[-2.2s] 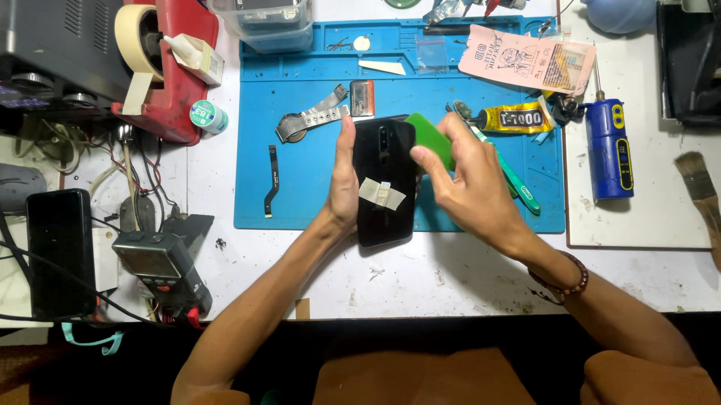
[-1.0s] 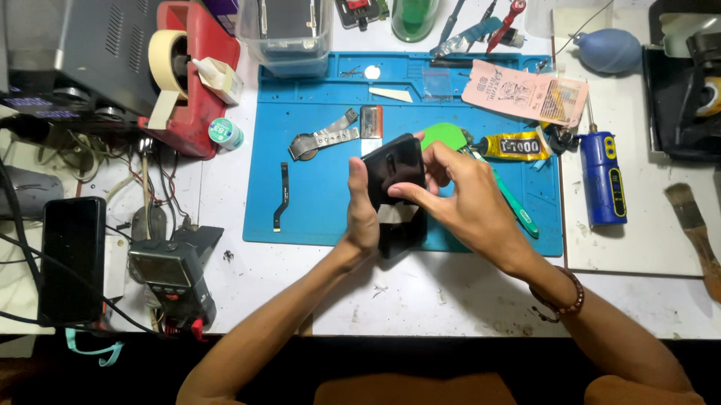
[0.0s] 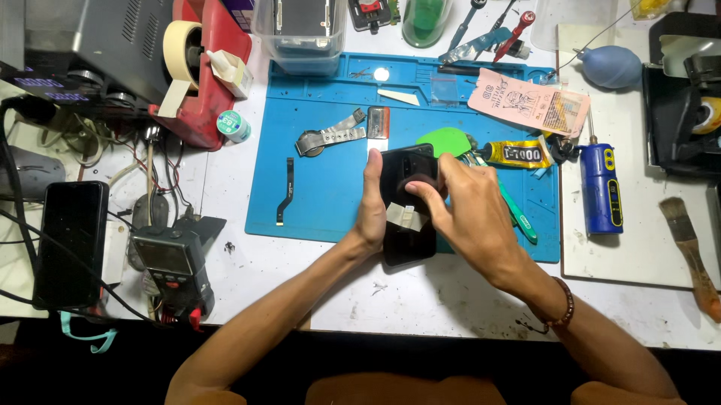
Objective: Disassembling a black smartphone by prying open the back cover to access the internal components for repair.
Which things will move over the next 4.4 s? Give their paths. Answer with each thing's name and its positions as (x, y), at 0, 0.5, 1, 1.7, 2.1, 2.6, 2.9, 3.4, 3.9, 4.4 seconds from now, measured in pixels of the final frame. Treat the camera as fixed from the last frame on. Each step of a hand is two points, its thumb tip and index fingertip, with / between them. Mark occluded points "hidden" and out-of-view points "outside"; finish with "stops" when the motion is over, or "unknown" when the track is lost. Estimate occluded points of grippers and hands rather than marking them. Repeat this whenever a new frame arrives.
black smartphone body: (404, 205) (407, 199) (401, 197) (402, 194) (398, 193) (397, 194) (391, 191) (390, 199) stops
black phone back cover: (408, 207) (411, 203) (405, 201) (406, 200) (408, 205) (409, 203) (409, 211) (425, 214) (455, 190) (433, 196)
left hand: (373, 150)/(439, 183) (380, 155)/(439, 174) (364, 154)/(429, 164) (363, 149)/(423, 180) (362, 147)/(418, 173) (358, 161)/(423, 163) (351, 159)/(416, 168) (356, 159)/(428, 158) (362, 142)/(434, 159) (354, 141)/(428, 164)
right hand: (409, 187)/(439, 193) (417, 196)/(444, 200) (416, 194)/(438, 192) (415, 202)/(446, 216) (418, 202)/(439, 215) (411, 199)/(435, 205) (412, 202)/(441, 214) (433, 182)/(452, 199) (432, 150)/(416, 163) (443, 163)/(422, 159)

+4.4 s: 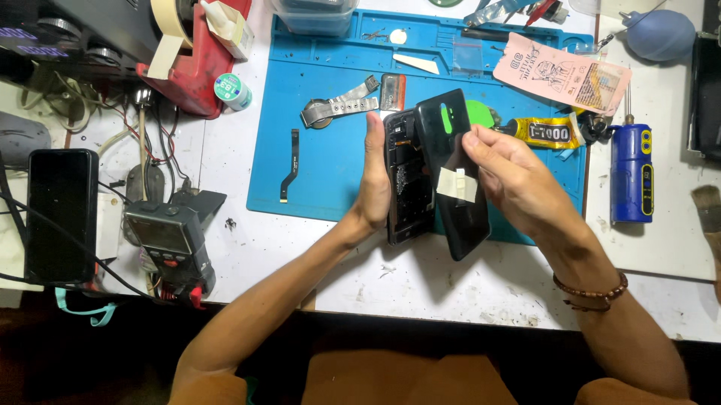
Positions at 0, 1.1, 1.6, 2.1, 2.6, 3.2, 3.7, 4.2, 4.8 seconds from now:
black smartphone body: (409, 177) (392, 180) (382, 185) (400, 190) stops
black phone back cover: (453, 174) (429, 170) (413, 182) (404, 155) (389, 137) (386, 133) (394, 127) stops
left hand: (372, 109)/(455, 139) (371, 109)/(378, 100) (408, 107)/(418, 153) (431, 156)/(425, 119) (380, 139)/(397, 120) (389, 122)/(400, 99) (395, 118)/(398, 98) stops
right hand: (468, 138)/(442, 133) (451, 159)/(448, 134) (435, 183)/(440, 132) (444, 149)/(428, 131) (501, 108)/(495, 84) (561, 32)/(565, 23) outside (490, 9)/outside (521, 57)/(492, 5)

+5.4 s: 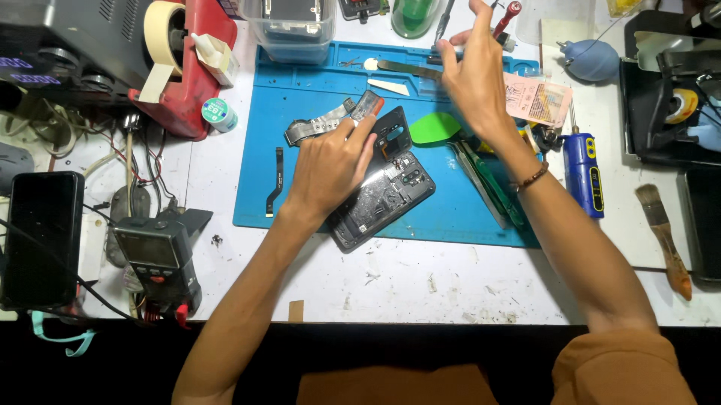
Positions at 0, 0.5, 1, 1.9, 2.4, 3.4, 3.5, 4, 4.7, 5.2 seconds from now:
silver precision screwdriver: (444, 21) (443, 26) (447, 102) (416, 117) (422, 110) (414, 115) (415, 117) (428, 95) (485, 49) (470, 60)
left hand: (372, 137)/(373, 119) (373, 137)/(375, 116) (373, 149)/(381, 122) (365, 146)/(379, 116) (368, 145)/(379, 118) (367, 144)/(379, 115) (367, 144)/(379, 116) (367, 145)/(374, 116) (369, 147)/(377, 119) (379, 155)/(383, 124)
right hand: (444, 37)/(463, 12) (431, 20)/(432, 16) (446, 114)/(475, 93) (411, 126)/(424, 119) (420, 117)/(429, 109) (413, 133)/(424, 116) (409, 136)/(425, 115) (425, 117)/(434, 65) (470, 62)/(480, 47) (459, 70)/(466, 56)

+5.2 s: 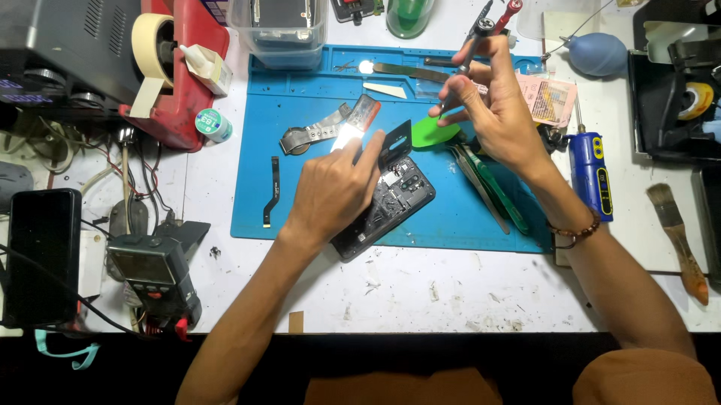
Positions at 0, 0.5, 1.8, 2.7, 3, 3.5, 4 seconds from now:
silver precision screwdriver: (463, 70) (500, 147) (535, 98) (470, 146) (452, 149) (493, 170) (487, 138)
metal tweezers: (483, 191) hidden (518, 176) hidden hidden hidden hidden
yellow T-7000 glue tube: (505, 141) (505, 141) (574, 130) (558, 126) stops
pink printed card: (530, 99) (530, 99) (522, 79) stops
green and white toothbrush: (498, 191) (494, 191) hidden (528, 159) stops
right hand: (455, 76)/(462, 61) (494, 146)/(493, 129) (525, 102)/(538, 79) (460, 161)/(456, 140) (459, 147)/(446, 144) (485, 151)/(500, 139) (503, 162)/(523, 140)

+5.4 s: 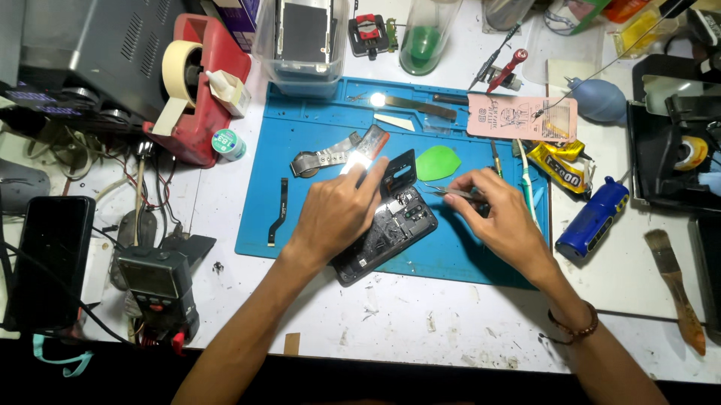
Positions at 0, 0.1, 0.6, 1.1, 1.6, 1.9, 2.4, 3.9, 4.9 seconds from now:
black phone back cover: (388, 180) (388, 181) (388, 182) (389, 181) (387, 179) (385, 180) (385, 183) (332, 154) (326, 153)
metal tweezers: (457, 194) (454, 195) (439, 202) (440, 200) (441, 196) (471, 195) (420, 215) (494, 177) (500, 165)
left hand: (375, 187)/(389, 160) (375, 188)/(390, 160) (375, 188)/(388, 160) (375, 187)/(390, 159) (371, 187)/(387, 158) (363, 186)/(385, 155) (358, 182)/(386, 158) (303, 160)/(313, 124) (374, 184)/(380, 181)
right hand: (450, 196)/(447, 190) (448, 198)/(447, 193) (434, 205)/(437, 205) (433, 204)/(436, 205) (438, 203)/(444, 198) (451, 201)/(456, 192) (428, 228)/(425, 218) (489, 190)/(491, 181) (496, 178)/(494, 168)

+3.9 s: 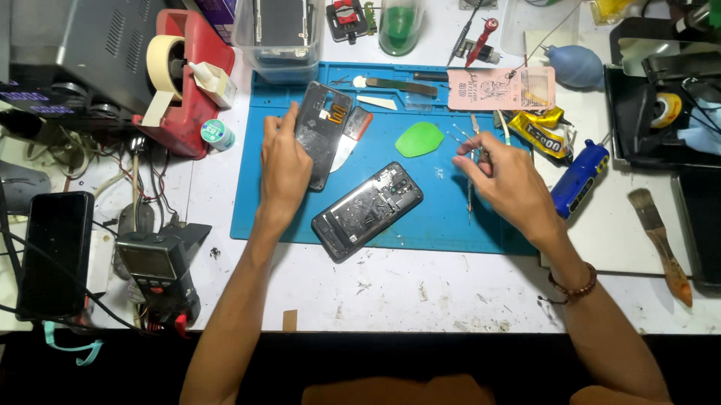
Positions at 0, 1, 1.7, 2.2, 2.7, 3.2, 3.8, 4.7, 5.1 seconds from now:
black phone back cover: (315, 135) (308, 133) (306, 139) (271, 177) (303, 120) (389, 115) (320, 115) (279, 97) (282, 127)
metal tweezers: (471, 144) (479, 134) (471, 133) (472, 146) (464, 152) (468, 150) (472, 147) (456, 134) (398, 127)
metal wristwatch: (309, 138) (309, 138) (309, 138) (309, 138) (326, 128) (288, 127) (255, 116) stops
left hand: (288, 143)/(295, 107) (357, 160)/(362, 156) (318, 160)/(290, 113) (295, 207)/(257, 160) (322, 149)/(292, 124) (381, 140)/(377, 115) (336, 136)/(301, 99) (290, 102)/(274, 88) (293, 130)/(307, 111)
right hand: (467, 157)/(469, 148) (476, 147)/(473, 138) (468, 140)/(474, 137) (472, 157)/(474, 151) (465, 166)/(466, 160) (468, 165)/(469, 159) (470, 156)/(474, 148) (455, 146)/(454, 142) (394, 144)/(403, 137)

